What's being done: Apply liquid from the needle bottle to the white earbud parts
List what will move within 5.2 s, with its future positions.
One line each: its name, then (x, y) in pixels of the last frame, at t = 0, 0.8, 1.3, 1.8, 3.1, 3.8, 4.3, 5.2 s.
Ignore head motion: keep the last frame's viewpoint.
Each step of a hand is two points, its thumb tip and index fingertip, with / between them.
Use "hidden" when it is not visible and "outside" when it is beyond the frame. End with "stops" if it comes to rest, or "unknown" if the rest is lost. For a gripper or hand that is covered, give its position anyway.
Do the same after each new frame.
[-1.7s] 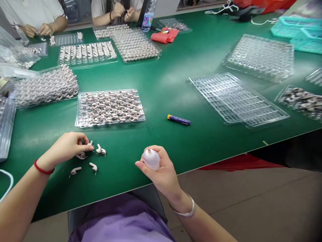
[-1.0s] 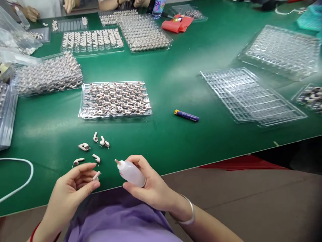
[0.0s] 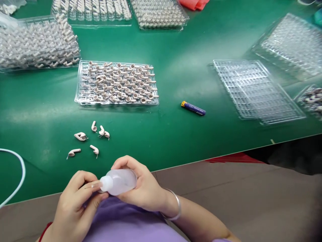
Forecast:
translucent needle bottle: (120, 182) (125, 173) (129, 181) (129, 181) (115, 206) (107, 207) (106, 204) (155, 148)
white earbud part: (100, 190) (100, 181) (93, 172) (93, 172) (98, 195) (101, 190) (100, 188) (86, 72)
left hand: (100, 190)/(106, 190) (96, 185)/(102, 179) (91, 176)/(96, 169) (92, 176)/(97, 169) (99, 202)/(105, 191) (103, 194)/(108, 188) (102, 191)/(107, 187) (84, 72)/(89, 74)
right hand: (112, 195)/(113, 173) (115, 192)/(121, 163) (123, 190)/(122, 168) (122, 190)/(122, 169) (113, 203)/(112, 195) (113, 196)/(109, 199) (112, 196)/(109, 197) (143, 155)/(151, 143)

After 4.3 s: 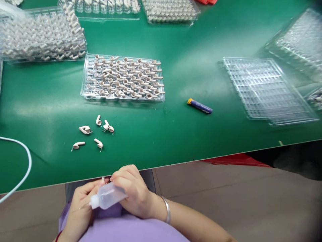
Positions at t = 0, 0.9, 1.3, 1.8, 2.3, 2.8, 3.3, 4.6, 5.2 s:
translucent needle bottle: (109, 196) (160, 143) (161, 144) (160, 143) (160, 143) (161, 143) (161, 143) (127, 165) (130, 163)
white earbud part: (103, 181) (92, 66) (91, 68) (89, 66) (98, 64) (97, 59) hidden hidden hidden
white earbud part: (106, 125) (106, 125) (106, 125) (106, 125) (106, 125) (106, 125) (105, 121) (114, 174) (116, 171)
left hand: (104, 184)/(109, 180) (90, 65)/(95, 67) (91, 71)/(93, 69) (92, 69)/(92, 68) (98, 65)/(98, 70) (99, 58)/(97, 62) (109, 121)/(100, 128) (108, 174)/(118, 173) (106, 175)/(116, 170)
right hand: (115, 189)/(112, 189) (147, 149)/(156, 138) (147, 149)/(156, 139) (145, 148)/(155, 138) (146, 148)/(156, 138) (146, 148)/(157, 138) (146, 148)/(156, 138) (117, 180)/(117, 156) (121, 181)/(125, 154)

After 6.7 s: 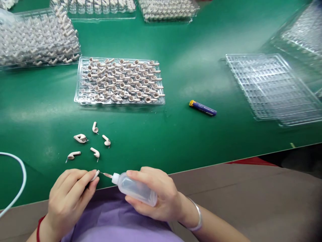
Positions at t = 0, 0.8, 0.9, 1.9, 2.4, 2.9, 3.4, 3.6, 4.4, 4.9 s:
translucent needle bottle: (135, 188) (115, 219) (115, 215) (113, 213) (154, 165) (159, 150) (160, 149) (160, 150) (135, 153) (126, 174)
white earbud part: (96, 175) (102, 198) (103, 196) (102, 194) (101, 201) (90, 83) (85, 79) hidden hidden hidden
white earbud part: (95, 128) (95, 128) (95, 128) (95, 128) (95, 128) (95, 128) (95, 128) (95, 128) (112, 155) (106, 183)
left hand: (92, 179)/(95, 173) (104, 202)/(109, 205) (104, 201)/(110, 200) (106, 195)/(111, 197) (100, 203)/(104, 199) (88, 87)/(91, 86) (85, 83)/(88, 80) (92, 103)/(86, 109) (108, 156)/(106, 154) (105, 184)/(113, 179)
right hand: (130, 197)/(127, 174) (116, 204)/(107, 200) (116, 201)/(108, 200) (117, 199)/(110, 198) (142, 176)/(150, 157) (151, 158)/(155, 140) (152, 157)/(156, 140) (151, 158)/(157, 141) (121, 167)/(131, 144) (117, 189)/(120, 164)

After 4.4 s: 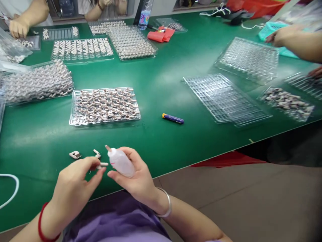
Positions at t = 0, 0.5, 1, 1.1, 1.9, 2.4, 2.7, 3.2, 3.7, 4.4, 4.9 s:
translucent needle bottle: (121, 162) (115, 181) (120, 190) (120, 191) (118, 195) (118, 191) (120, 188) (121, 192) (121, 192) (107, 223) (106, 221)
white earbud part: (102, 165) (99, 190) (89, 188) (89, 187) (103, 205) (102, 200) (90, 187) (90, 186) (90, 186) (96, 210) (99, 206)
left hand: (100, 167)/(98, 166) (99, 192)/(105, 187) (87, 193)/(90, 184) (86, 193)/(91, 184) (101, 206)/(110, 200) (98, 202)/(105, 194) (88, 191)/(91, 183) (90, 191)/(91, 183) (91, 191)/(92, 182) (99, 212)/(109, 219) (102, 210)/(112, 213)
right hand: (110, 175)/(117, 155) (108, 196)/(110, 172) (117, 204)/(115, 181) (117, 205)/(115, 183) (108, 215)/(114, 188) (109, 211)/(113, 182) (118, 199)/(116, 180) (119, 200)/(115, 182) (120, 201)/(115, 181) (108, 210)/(101, 210) (108, 207)/(103, 209)

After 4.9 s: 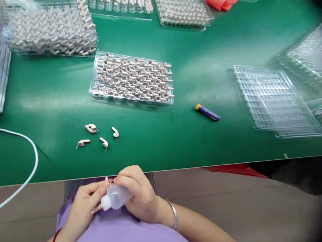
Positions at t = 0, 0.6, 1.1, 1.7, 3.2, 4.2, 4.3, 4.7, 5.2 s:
translucent needle bottle: (117, 196) (117, 197) (116, 197) (142, 175) (166, 143) (137, 166) (136, 167) (140, 172) (140, 174)
white earbud part: (116, 132) (116, 132) (116, 132) (116, 132) (116, 132) (118, 176) (117, 177) (118, 180) (104, 165)
left hand: (110, 184)/(117, 188) (110, 184)/(114, 186) (115, 185)/(116, 184) (107, 189)/(111, 185) (109, 105)/(104, 109) (113, 176)/(126, 175) (111, 177)/(126, 176) (108, 180)/(125, 179) (98, 170)/(105, 163)
right hand: (119, 184)/(114, 185) (120, 186)/(113, 185) (121, 184)/(114, 185) (127, 181)/(135, 168) (155, 146)/(159, 134) (119, 181)/(125, 158) (120, 183)/(125, 159) (122, 189)/(128, 164) (134, 185)/(138, 164)

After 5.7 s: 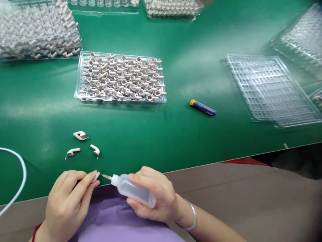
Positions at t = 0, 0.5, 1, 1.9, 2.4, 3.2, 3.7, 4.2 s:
translucent needle bottle: (135, 190) (135, 190) (140, 187) (113, 208) (112, 208) (111, 209) (128, 202) (148, 182)
white earbud part: (96, 177) (96, 177) (96, 180) (102, 191) (102, 191) (102, 190) (101, 197) (101, 202)
left hand: (91, 181)/(97, 173) (91, 180)/(96, 173) (91, 184)/(97, 175) (108, 198)/(111, 197) (108, 196)/(111, 197) (107, 194)/(108, 202) (105, 201)/(108, 201) (100, 204)/(103, 201)
right hand: (129, 200)/(128, 177) (131, 200)/(128, 180) (135, 198)/(135, 174) (116, 193)/(111, 195) (117, 193)/(111, 197) (117, 193)/(110, 195) (119, 194)/(122, 188) (129, 187)/(140, 175)

